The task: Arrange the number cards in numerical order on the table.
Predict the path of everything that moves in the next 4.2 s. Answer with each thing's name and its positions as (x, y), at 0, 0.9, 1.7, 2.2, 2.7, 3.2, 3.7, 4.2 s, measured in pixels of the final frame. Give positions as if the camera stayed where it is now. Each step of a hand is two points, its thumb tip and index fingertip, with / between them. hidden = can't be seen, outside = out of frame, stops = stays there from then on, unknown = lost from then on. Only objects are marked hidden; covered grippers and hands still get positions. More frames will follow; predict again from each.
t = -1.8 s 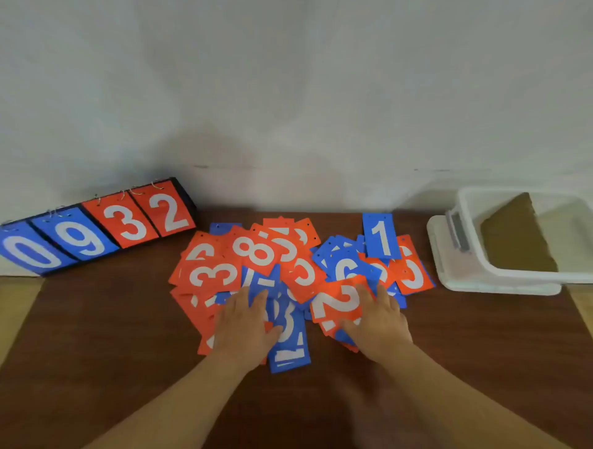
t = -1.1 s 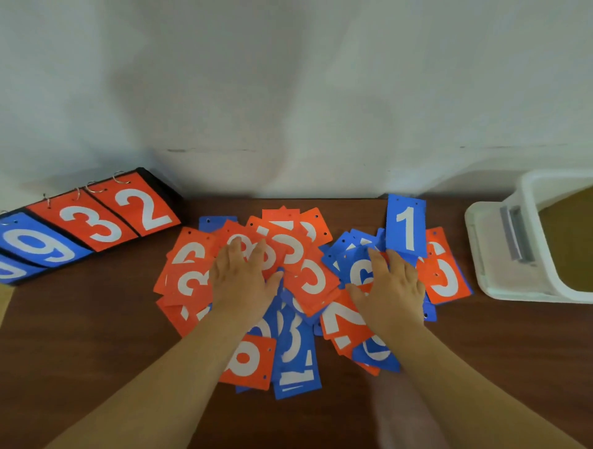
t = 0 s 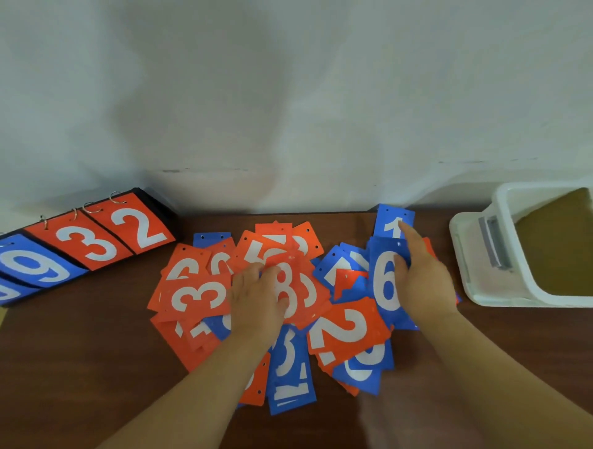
blue number 6 card: (389, 282) outside outside stops
red number 8 card: (285, 289) outside outside (520, 438) (530, 426) (521, 428) stops
left hand: (287, 291)/(276, 263) (280, 444)/(284, 403) outside outside outside outside (252, 437)/(214, 390) (202, 368)/(183, 328)
right hand: (397, 257)/(404, 223) outside/(449, 446) outside (533, 447)/(527, 411) outside/(515, 407) outside/(484, 408) (376, 409)/(385, 361) (250, 384)/(253, 350)

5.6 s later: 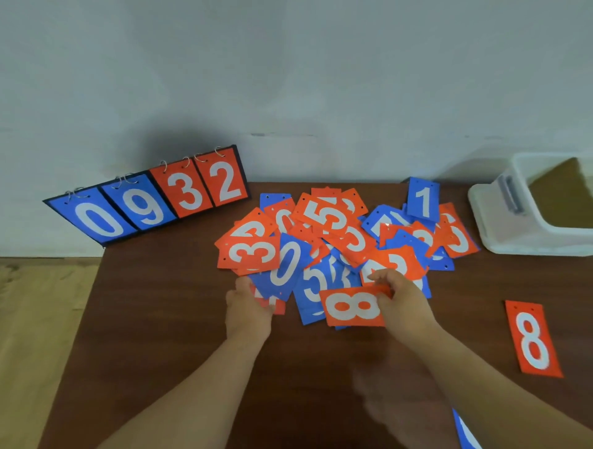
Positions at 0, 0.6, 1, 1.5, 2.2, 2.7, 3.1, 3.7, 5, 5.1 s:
red number 8 card: (355, 306) (326, 329) (330, 355) (417, 330) (531, 343) (526, 336) stops
red number 4 card: (269, 301) (229, 343) (283, 317) (400, 293) (468, 340) (408, 342) (250, 342) (230, 330) (228, 336) (228, 336)
blue number 0 card: (284, 266) (284, 266) (284, 266) (284, 266) (284, 266) (284, 266) (284, 266) (292, 277) (308, 257) (294, 272)
red number 3 card: (250, 252) (250, 252) (250, 252) (250, 252) (250, 252) (250, 252) (250, 252) (250, 252) (226, 287) (231, 318)
left hand: (275, 300)/(256, 284) (223, 369)/(224, 346) (289, 335)/(284, 321) (404, 330)/(402, 312) (456, 356)/(453, 337) (400, 361)/(394, 341) (243, 364)/(242, 343) (230, 344)/(221, 309) (206, 261)/(196, 242) (224, 287)/(221, 257)
right hand: (383, 293)/(371, 277) (338, 299)/(335, 291) (336, 305)/(325, 298) (442, 344)/(448, 338) (556, 353)/(546, 333) (431, 343)/(424, 332) (307, 334)/(304, 327) (286, 299)/(308, 272) (329, 260)/(330, 244) (319, 269)/(313, 255)

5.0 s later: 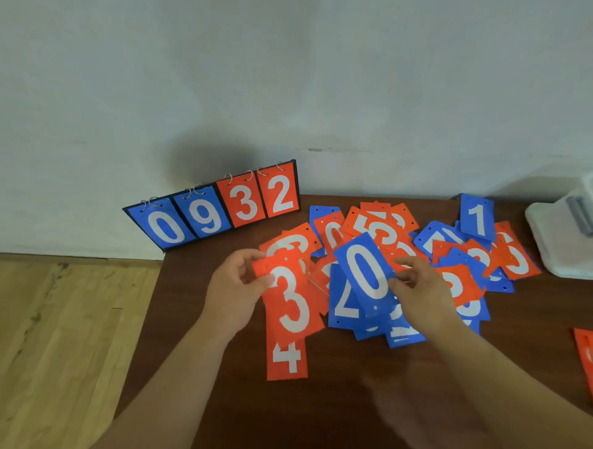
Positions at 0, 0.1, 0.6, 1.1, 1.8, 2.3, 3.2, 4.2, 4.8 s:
red number 4 card: (286, 354) (286, 354) (286, 354) (286, 354) (286, 354) (286, 354) (286, 354) (284, 326) (286, 340)
blue number 0 card: (367, 272) (355, 286) (353, 246) outside (217, 401) (202, 362) (231, 348) (183, 387) (175, 378)
red number 3 card: (288, 298) (297, 330) (343, 320) (573, 316) (346, 372) (302, 398) (311, 367) (282, 345) (282, 345)
left hand: (274, 272)/(265, 253) (296, 299)/(295, 269) (333, 287)/(337, 264) (568, 317)/outside (194, 439)/(194, 431) (180, 388)/(181, 374) (208, 369)/(209, 355) (147, 410)/(153, 394) (175, 419)/(170, 385)
right hand: (390, 276)/(391, 260) (382, 285)/(375, 270) (406, 246)/(411, 220) outside (352, 391)/(348, 371) (299, 414)/(298, 387) (302, 381)/(310, 353) (249, 362)/(256, 334) (267, 388)/(274, 349)

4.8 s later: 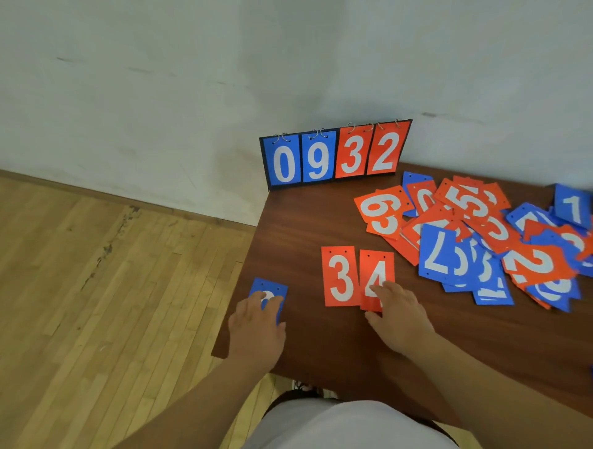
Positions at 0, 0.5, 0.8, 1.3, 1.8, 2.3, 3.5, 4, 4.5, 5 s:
red number 4 card: (377, 280) (419, 294) (423, 296) (425, 303) stops
red number 6 card: (382, 204) (382, 204) (382, 204) (382, 204) (387, 201) (401, 198) (444, 227) (474, 281) (577, 339) (588, 368)
blue number 7 card: (437, 253) (437, 253) (437, 253) (445, 255) (438, 257) (491, 225) (552, 251) outside outside outside
left hand: (284, 320)/(278, 294) (372, 336)/(371, 302) (393, 319)/(386, 290) (400, 244)/(387, 216) (382, 215)/(375, 186) (401, 196)/(398, 180) (439, 233)/(451, 203) (463, 278)/(482, 265) (570, 349)/(592, 331) (587, 374)/outside
right hand: (365, 311)/(370, 283) (421, 331)/(418, 304) (442, 314)/(441, 293) (459, 271)/(463, 252) (436, 258)/(449, 228) (511, 221)/(513, 199) (582, 266)/(587, 249) outside outside outside

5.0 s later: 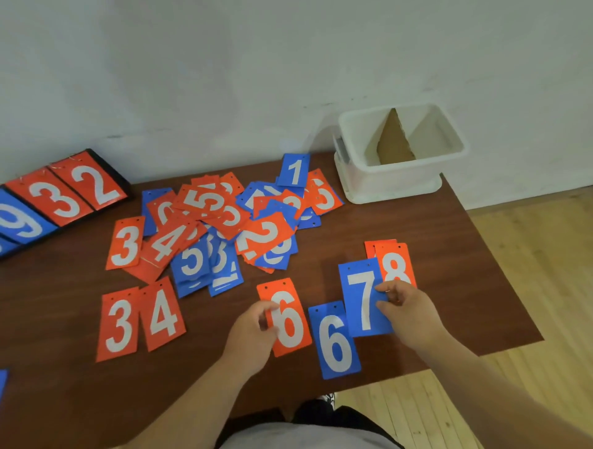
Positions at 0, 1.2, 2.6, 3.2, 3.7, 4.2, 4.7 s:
red number 6 card: (284, 317) (310, 280) (303, 284) stops
blue number 7 card: (365, 297) (369, 337) (347, 326) stops
blue number 2 card: hidden hidden (215, 260) (209, 252) (226, 245) (261, 225) (272, 234)
blue number 5 card: (191, 262) (191, 262) (191, 262) (191, 262) (191, 262) (227, 256) (242, 258)
left hand: (275, 325)/(278, 303) (323, 335)/(317, 297) (182, 294)/(173, 265) (190, 261)/(192, 236) (194, 262)/(194, 240) (233, 281)/(234, 253) (239, 261)/(220, 231)
right hand: (381, 302)/(378, 292) (384, 340)/(380, 324) (224, 283)/(238, 269) (219, 262)/(225, 247) (237, 237)/(241, 231) (284, 217)/(286, 210) (293, 230)/(294, 220)

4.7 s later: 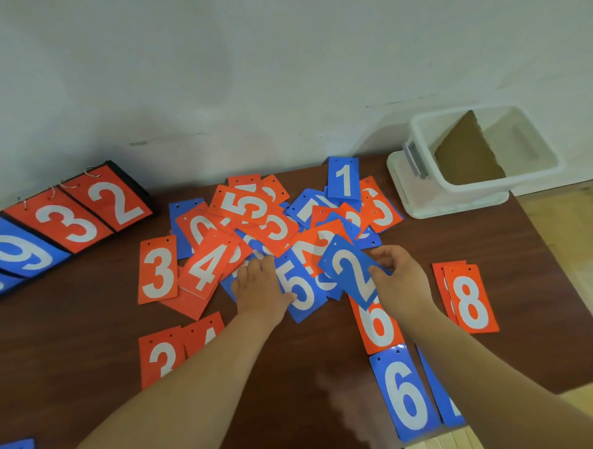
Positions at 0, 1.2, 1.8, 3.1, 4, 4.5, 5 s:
blue number 2 card: (352, 270) (298, 345) (146, 419) outside stops
blue number 5 card: (296, 286) (216, 420) outside (261, 413) (291, 415) stops
red number 3 card: (158, 269) (158, 269) (158, 269) (158, 269) (158, 269) (157, 261) (141, 263)
left hand: (296, 291)/(270, 256) (182, 431)/(178, 399) outside (148, 448)/(157, 412) (171, 346)/(146, 324) (175, 279)/(152, 255) (142, 271)/(136, 255)
right hand: (372, 263)/(373, 252) (326, 352)/(316, 349) outside (258, 433)/(255, 427) (284, 318)/(289, 302) (244, 281)/(261, 261) (259, 260)/(257, 260)

